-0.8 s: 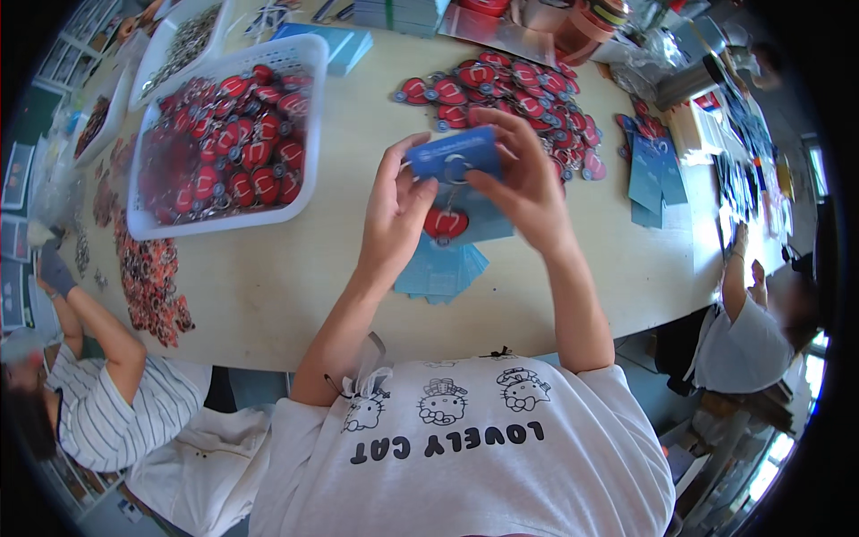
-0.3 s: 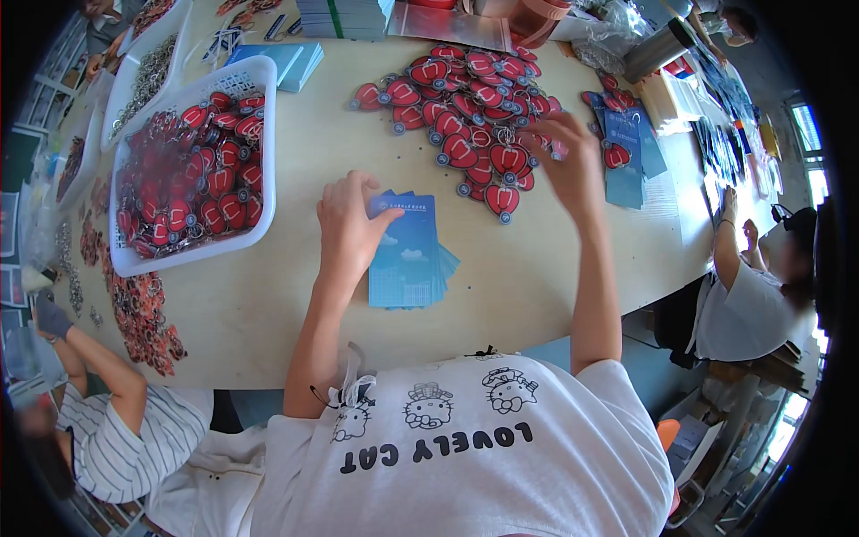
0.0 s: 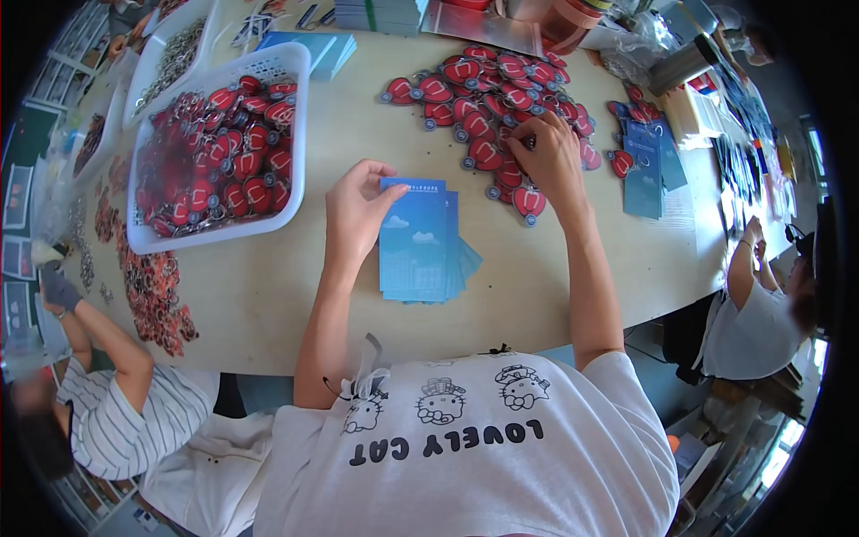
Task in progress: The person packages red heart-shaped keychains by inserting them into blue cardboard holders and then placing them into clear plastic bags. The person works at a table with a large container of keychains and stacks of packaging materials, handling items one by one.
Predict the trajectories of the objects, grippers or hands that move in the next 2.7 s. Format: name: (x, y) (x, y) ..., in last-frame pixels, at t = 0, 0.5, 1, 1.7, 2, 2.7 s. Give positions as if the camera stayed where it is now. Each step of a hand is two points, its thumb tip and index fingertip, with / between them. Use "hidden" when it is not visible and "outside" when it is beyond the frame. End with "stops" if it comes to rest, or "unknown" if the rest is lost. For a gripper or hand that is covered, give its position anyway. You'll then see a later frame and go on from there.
blue cardboard holder: (412, 232) (408, 201) (423, 166) (415, 179) (483, 181) (652, 167)
red heart keychain: (511, 169) (495, 175) (436, 208) (426, 224) (462, 211) (670, 186)
left hand: (404, 185)/(389, 176) (381, 154)/(363, 136) (422, 164)/(420, 155) (408, 169)/(404, 149) (438, 185)/(421, 155) (376, 211)/(352, 177)
right hand: (514, 139)/(521, 133) (451, 177)/(457, 160) (450, 150)/(461, 123) (431, 167)/(438, 126) (515, 176)/(520, 133) (534, 135)/(538, 129)

